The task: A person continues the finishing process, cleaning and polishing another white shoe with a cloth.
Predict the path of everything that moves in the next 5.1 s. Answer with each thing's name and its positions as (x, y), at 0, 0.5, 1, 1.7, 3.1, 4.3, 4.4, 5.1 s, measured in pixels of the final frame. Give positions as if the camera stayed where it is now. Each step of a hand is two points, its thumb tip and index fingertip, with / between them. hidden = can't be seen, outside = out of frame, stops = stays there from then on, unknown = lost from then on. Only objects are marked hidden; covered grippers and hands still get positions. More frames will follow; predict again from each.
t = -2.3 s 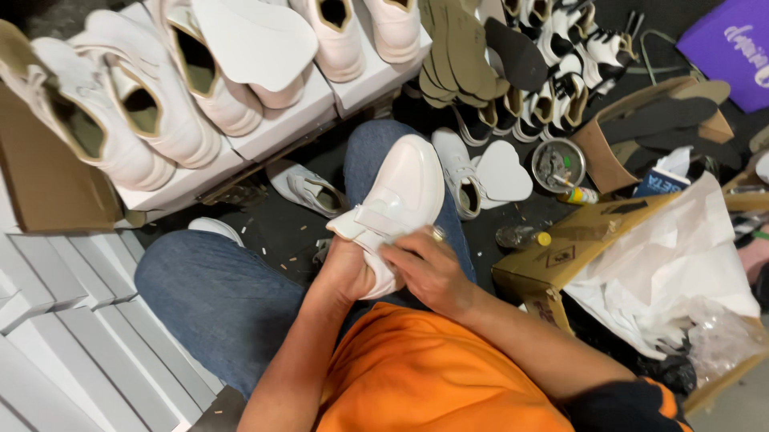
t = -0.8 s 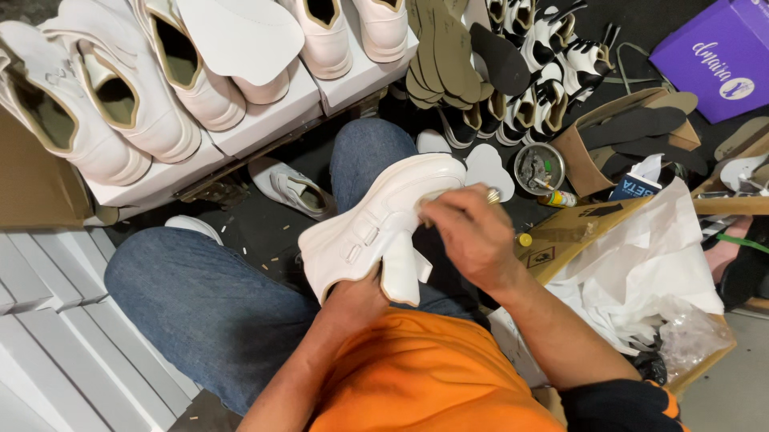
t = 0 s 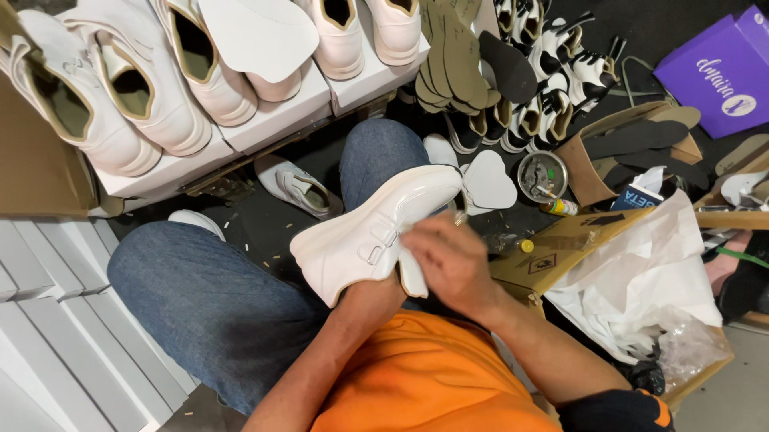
white sneaker with velcro straps: (373, 232) (372, 247) (383, 249) (382, 247) (381, 241) (390, 219) (385, 221) (373, 225)
tan polishing cloth: hidden hidden hidden (458, 210) (444, 202) (435, 174) (415, 182) (384, 164)
left hand: (387, 283)/(388, 280) (380, 297)/(380, 295) (383, 311)/(383, 311) (431, 295)/(430, 297) (407, 271)/(422, 247) (391, 265)/(385, 250) (389, 259)/(382, 244) (386, 245)/(375, 229)
right hand: (408, 251)/(402, 249) (415, 236)/(408, 242) (408, 269)/(393, 274) (469, 207)/(459, 208) (470, 199)/(452, 192) (458, 169)/(436, 165) (438, 192)/(423, 177) (416, 173)/(391, 162)

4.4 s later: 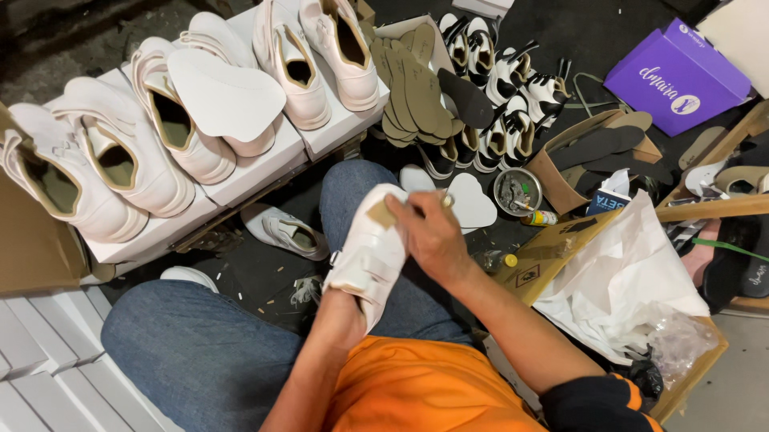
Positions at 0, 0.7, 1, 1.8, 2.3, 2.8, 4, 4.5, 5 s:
white sneaker with velcro straps: (370, 252) (355, 258) (353, 262) (337, 240) (354, 231) (347, 232) (326, 261) stops
tan polishing cloth: (383, 214) (352, 200) (363, 215) (367, 247) (405, 229) (385, 301) (372, 290) stops
left hand: (378, 289)/(370, 275) (369, 276)/(358, 262) (373, 275)/(359, 264) (322, 252)/(344, 239) (348, 252)/(365, 241) (343, 259)/(358, 268) (287, 268)/(314, 256) (295, 268)/(317, 257) (303, 273)/(324, 258)
right hand: (405, 220)/(390, 208) (383, 205)/(359, 198) (389, 231)/(370, 214) (381, 256)/(367, 249) (420, 187)/(413, 173) (374, 282)/(361, 270) (377, 277)/(368, 274) (381, 273)/(371, 271) (388, 258)/(379, 253)

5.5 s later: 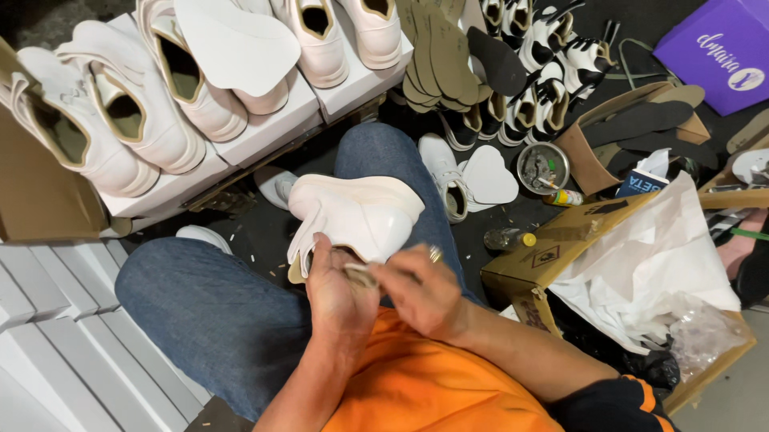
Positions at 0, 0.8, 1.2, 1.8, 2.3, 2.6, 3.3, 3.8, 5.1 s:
white sneaker with velcro straps: (354, 216) (355, 220) (349, 220) (320, 207) (336, 203) (339, 209) (333, 210) (328, 212) (323, 198)
tan polishing cloth: (364, 275) (420, 225) (411, 228) (408, 276) (416, 271) (417, 275) (414, 289) (414, 290) (398, 275)
left hand: (320, 236)/(348, 229) (323, 240)/(350, 223) (326, 235)/(347, 213) (375, 270)/(372, 248) (401, 251)/(392, 230) (393, 245)/(384, 232) (386, 240)/(400, 263) (383, 227)/(394, 246) (306, 224)/(365, 233)
right hand: (388, 281)/(374, 279) (442, 200)/(435, 198) (413, 254)/(406, 247) (399, 234)/(392, 213) (414, 233)/(413, 215) (419, 233)/(412, 227) (413, 249)/(408, 248) (410, 250)/(410, 249) (382, 233)/(377, 232)

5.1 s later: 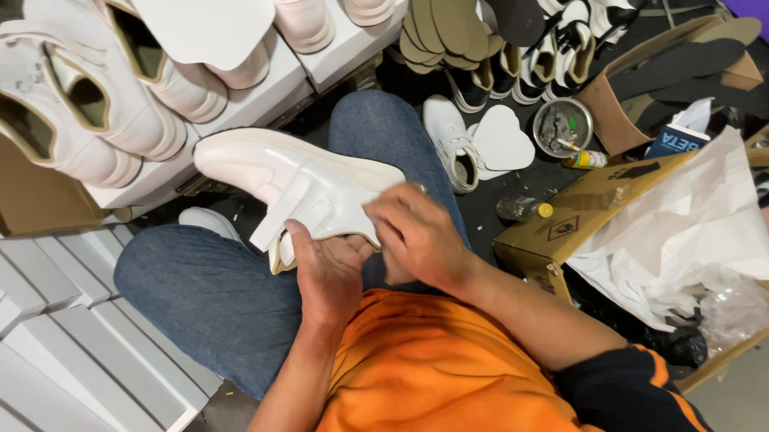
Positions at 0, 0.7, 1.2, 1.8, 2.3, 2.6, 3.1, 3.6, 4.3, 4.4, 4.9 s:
white sneaker with velcro straps: (303, 186) (312, 189) (317, 179) (377, 212) (354, 191) (368, 211) (385, 229) (386, 231) (402, 242) (399, 239) (382, 216)
tan polishing cloth: (393, 264) (387, 252) (390, 268) (409, 211) (408, 232) (423, 204) (446, 224) (452, 223) (409, 273) (371, 285) (332, 320)
left hand: (286, 217)/(353, 222) (333, 231)/(375, 235) (329, 221)/(341, 215) (359, 242)/(360, 217) (349, 236)/(348, 193) (390, 272)/(384, 240) (403, 279)/(414, 250) (407, 281)/(408, 298) (439, 286)/(446, 270) (436, 280)/(442, 272) (390, 293)/(433, 265)
right hand: (374, 219)/(368, 219) (380, 202)/(376, 207) (386, 245)/(379, 243) (407, 185)/(409, 187) (404, 198)/(401, 200) (426, 172)/(428, 173) (448, 167)/(435, 172) (465, 168)/(461, 169) (436, 244)/(426, 243) (410, 261)/(401, 260) (407, 267)/(410, 265)

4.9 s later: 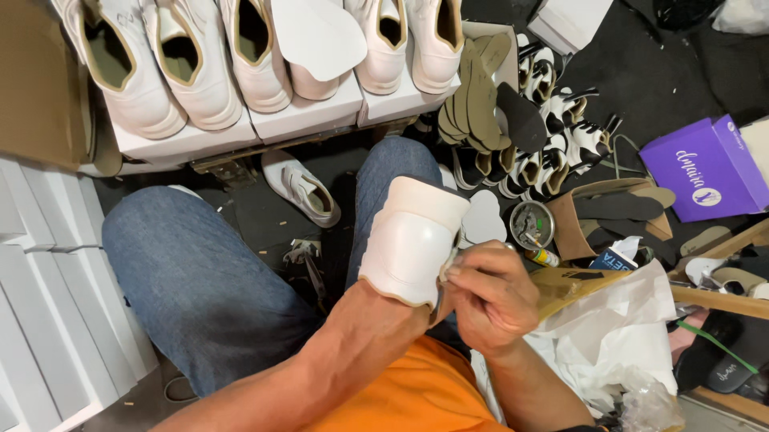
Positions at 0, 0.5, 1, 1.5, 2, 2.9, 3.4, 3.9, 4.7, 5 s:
white sneaker with velcro straps: (411, 240) (415, 226) (333, 224) (372, 230) (409, 228) (415, 218) (419, 216) (415, 219) (422, 219) (400, 222)
tan polishing cloth: (447, 282) (443, 274) (468, 269) (422, 294) (443, 299) stops
left hand: (397, 310)/(444, 294) (400, 289)/(423, 303) (352, 271)/(340, 279) (339, 270)/(346, 246) (362, 246)/(382, 239) (381, 254)/(380, 254) (406, 243)/(402, 245) (407, 243)/(413, 230) (402, 243)/(408, 246) (409, 244)/(419, 235)
right hand: (446, 280)/(453, 279) (432, 291)/(436, 279) (459, 233)/(458, 227) (413, 268)/(414, 260) (416, 284)/(453, 256) (392, 281)/(411, 259) (399, 286)/(406, 239) (407, 280)/(430, 243) (470, 324)/(479, 327) (511, 288)/(442, 307)

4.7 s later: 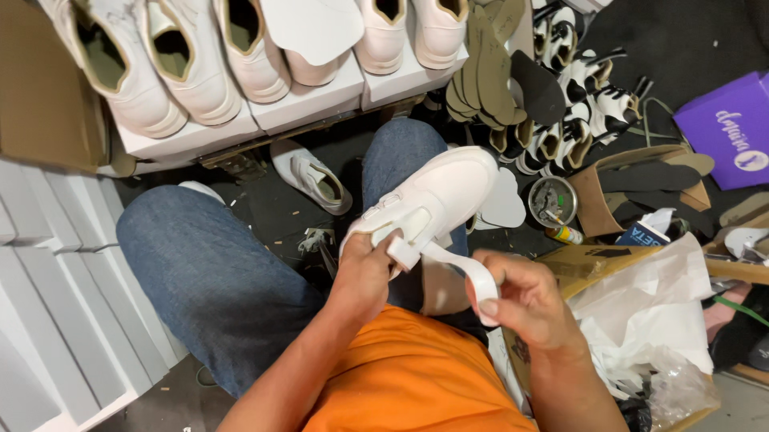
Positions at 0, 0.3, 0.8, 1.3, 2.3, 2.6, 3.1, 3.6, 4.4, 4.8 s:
white sneaker with velcro straps: (427, 206) (402, 212) (389, 212) (404, 230) (437, 223) (431, 218) (432, 213) (416, 217) (394, 225) (396, 227)
left hand: (408, 232)/(416, 234) (412, 235)/(423, 224) (399, 243)/(402, 224) (415, 249)/(413, 254) (412, 237)/(418, 235) (410, 218)/(415, 218) (410, 219)/(414, 216) (414, 243)/(413, 250) (408, 274)/(404, 281) (418, 270)/(412, 273)
right hand: (478, 316)/(488, 317) (520, 277)/(450, 298) (429, 279)/(440, 264) (426, 259)/(447, 210) (430, 279)/(430, 282) (430, 272)/(422, 269) (418, 276)/(404, 268) (456, 261)/(449, 261) (428, 263)/(424, 254) (426, 259)/(417, 246)

